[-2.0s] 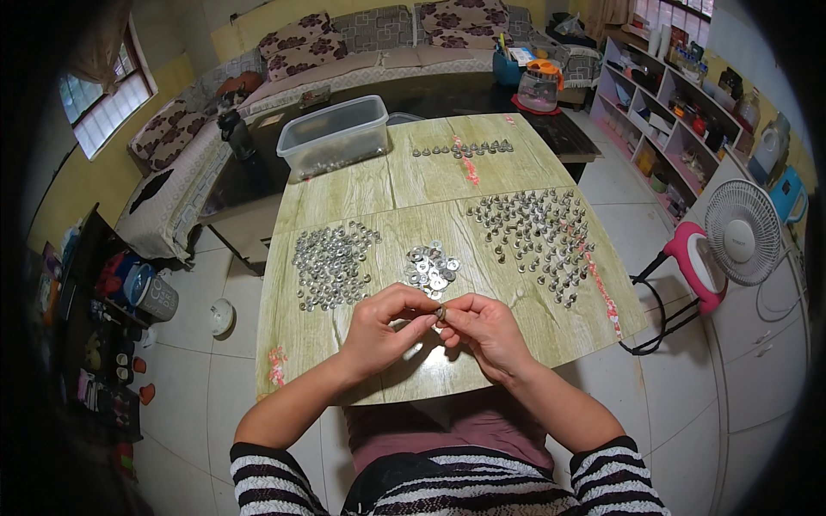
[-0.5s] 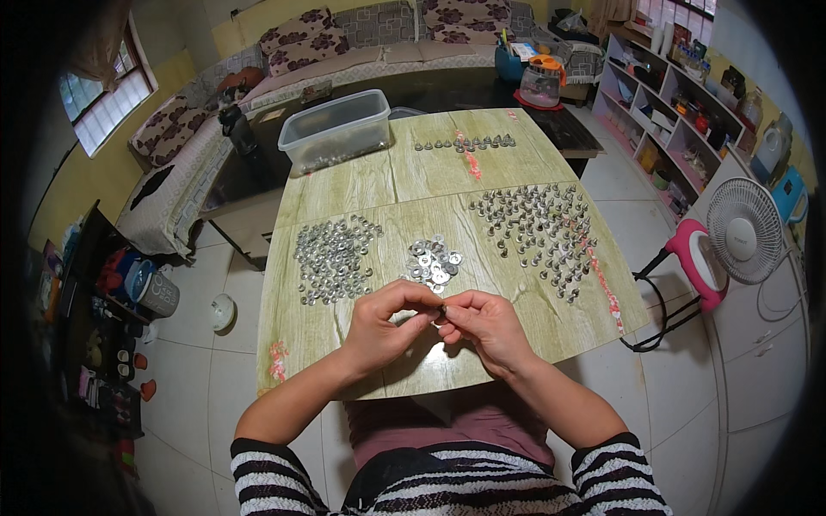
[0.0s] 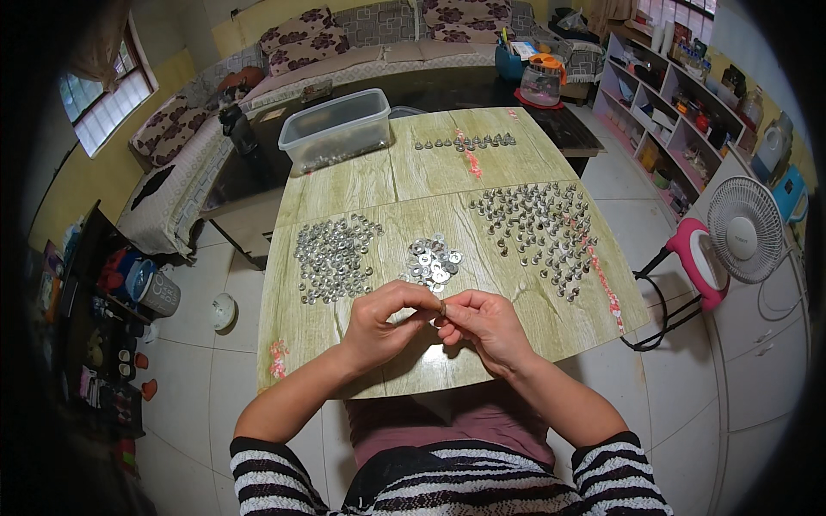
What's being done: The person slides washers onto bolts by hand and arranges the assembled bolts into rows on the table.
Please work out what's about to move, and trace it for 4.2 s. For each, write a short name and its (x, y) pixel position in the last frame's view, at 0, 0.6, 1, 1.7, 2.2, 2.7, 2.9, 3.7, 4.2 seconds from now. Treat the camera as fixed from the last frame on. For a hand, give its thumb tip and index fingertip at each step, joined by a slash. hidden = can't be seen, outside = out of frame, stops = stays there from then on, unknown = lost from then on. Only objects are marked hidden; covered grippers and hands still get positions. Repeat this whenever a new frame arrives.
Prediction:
steel bolt with washer and nut: (441, 308) (429, 190) (451, 148) stops
short steel bolt: (574, 292) (574, 292) (574, 292) (574, 292) (574, 292) (574, 292) (577, 288) (501, 331) (456, 312)
small steel nut: hidden hidden hidden hidden hidden hidden hidden (368, 288) (434, 305)
left hand: (428, 313)/(432, 301) (425, 192)/(422, 181) (447, 149)/(448, 141) (443, 151)/(444, 143) (440, 191)/(439, 182) (409, 274)/(409, 264) (381, 282)/(380, 268) (364, 295)/(364, 285) (426, 309)/(429, 297)
right hand: (451, 307)/(442, 309) (486, 336)/(473, 325) (521, 347)/(522, 340) (521, 351)/(523, 342) (521, 344)/(517, 335) (592, 302)/(595, 287) (581, 295)/(583, 282) (509, 332)/(511, 320) (463, 318)/(461, 306)

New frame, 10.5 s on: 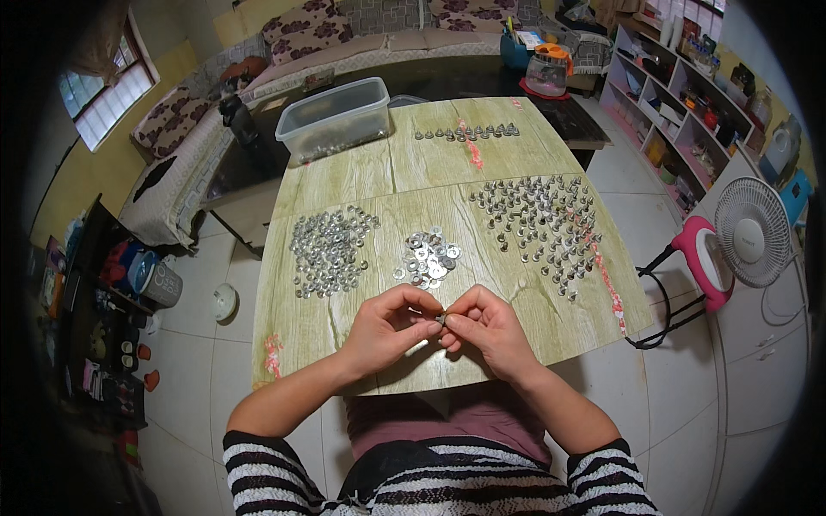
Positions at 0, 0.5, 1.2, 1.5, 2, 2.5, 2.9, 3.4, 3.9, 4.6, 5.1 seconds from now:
short steel bolt: (443, 319) (443, 318) (444, 315) (444, 318) (423, 154) (444, 139) stops
small steel nut: (440, 319) (440, 318) (442, 315) (443, 318) (423, 153) (444, 138) stops
short steel bolt: (572, 297) (572, 297) (572, 297) (572, 297) (572, 297) (572, 297) (572, 297) (572, 297) (569, 293) (484, 333) (444, 317)
flat steel washer: (398, 273) (398, 273) (398, 273) (398, 273) (398, 273) (398, 273) (398, 273) (398, 273) (398, 273) (400, 273) (436, 305)
left hand: (437, 327)/(435, 307) (435, 326)/(433, 306) (434, 326)/(435, 310) (433, 324)/(434, 310) (419, 161)/(418, 152) (437, 144)/(438, 136) (432, 142)/(433, 133) (416, 214)/(414, 205) (375, 272)/(375, 259) (396, 278)/(392, 266) (431, 307)/(431, 300)
right hand: (451, 317)/(452, 315) (451, 315)/(450, 313) (451, 310)/(445, 303) (452, 313)/(445, 304) (504, 349)/(507, 336) (519, 352)/(525, 343) (519, 353)/(524, 346) (529, 345)/(530, 339) (576, 302)/(581, 293) (491, 337)/(492, 327) (450, 320)/(451, 311)

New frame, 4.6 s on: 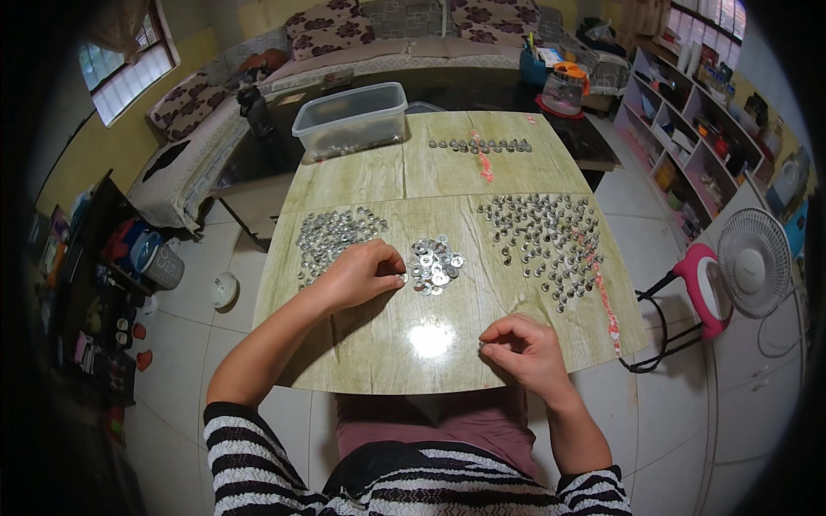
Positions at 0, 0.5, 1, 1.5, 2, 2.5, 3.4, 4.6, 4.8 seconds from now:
short steel bolt: (481, 343) (443, 324) (447, 321) (460, 316) (463, 322) stops
flat steel washer: (404, 277) (437, 311) (449, 317) (458, 315) (461, 321) (463, 319) (461, 322) stops
small steel nut: hidden hidden hidden hidden hidden hidden (365, 254) (453, 325) (457, 324)
left hand: (399, 281)/(397, 269) (432, 312)/(432, 306) (440, 322)/(446, 313) (446, 315)/(453, 305) (417, 300)/(423, 285) (358, 260)/(357, 249) (363, 259)/(363, 248) (446, 329)/(452, 316) (446, 330)/(455, 317)
right hand: (488, 347)/(489, 337) (449, 327)/(450, 318) (455, 325)/(456, 317) (466, 319)/(467, 311) (472, 322)/(474, 317) (473, 322)/(474, 318) (470, 325)/(468, 317) stops

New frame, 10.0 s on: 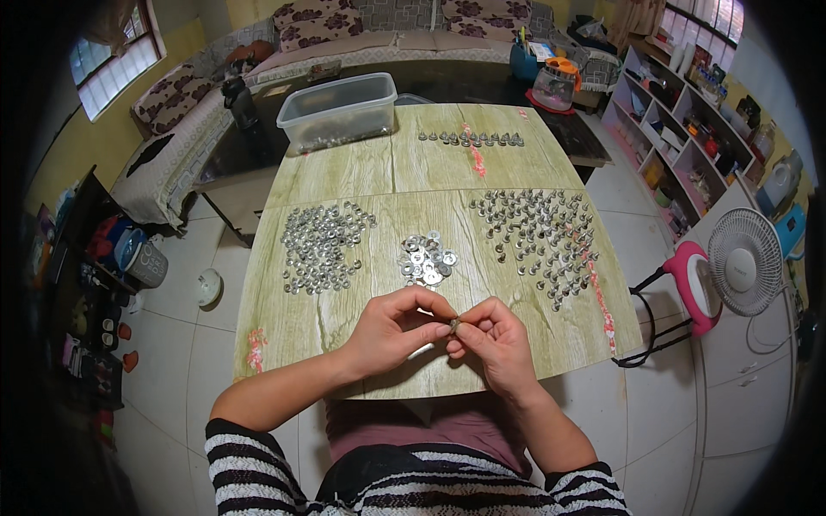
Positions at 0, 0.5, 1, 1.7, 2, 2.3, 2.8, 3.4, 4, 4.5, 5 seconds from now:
short steel bolt: (454, 324) (454, 320) (453, 322) (466, 316) (477, 291) (440, 165) (442, 139) stops
flat steel washer: (454, 324) (454, 320) (453, 322) (466, 316) (478, 291) (440, 165) (442, 140) stops
small steel nut: (452, 324) (452, 320) (452, 322) (465, 316) (476, 291) (440, 164) (442, 138) stops
short steel bolt: (556, 307) (556, 307) (556, 307) (556, 307) (556, 307) (556, 307) (556, 307) (556, 307) (556, 307) (554, 306) (521, 334)
left hand: (443, 332)/(449, 310) (443, 326)/(446, 307) (443, 327)/(445, 307) (449, 325)/(452, 313) (456, 297)/(462, 286) (429, 172)/(428, 162) (432, 145)/(434, 137) (424, 142)/(426, 135) (381, 255)/(381, 244) (361, 284)/(359, 273) (402, 270)/(406, 255)
right hand: (462, 326)/(462, 320) (462, 327)/(461, 318) (460, 325)/(459, 316) (469, 322)/(466, 316) (484, 313)/(477, 303) (458, 362)/(456, 339) (453, 375)/(456, 355) (455, 376)/(459, 355) (557, 322)/(564, 314) (560, 309)/(566, 306) (531, 330)/(535, 325)

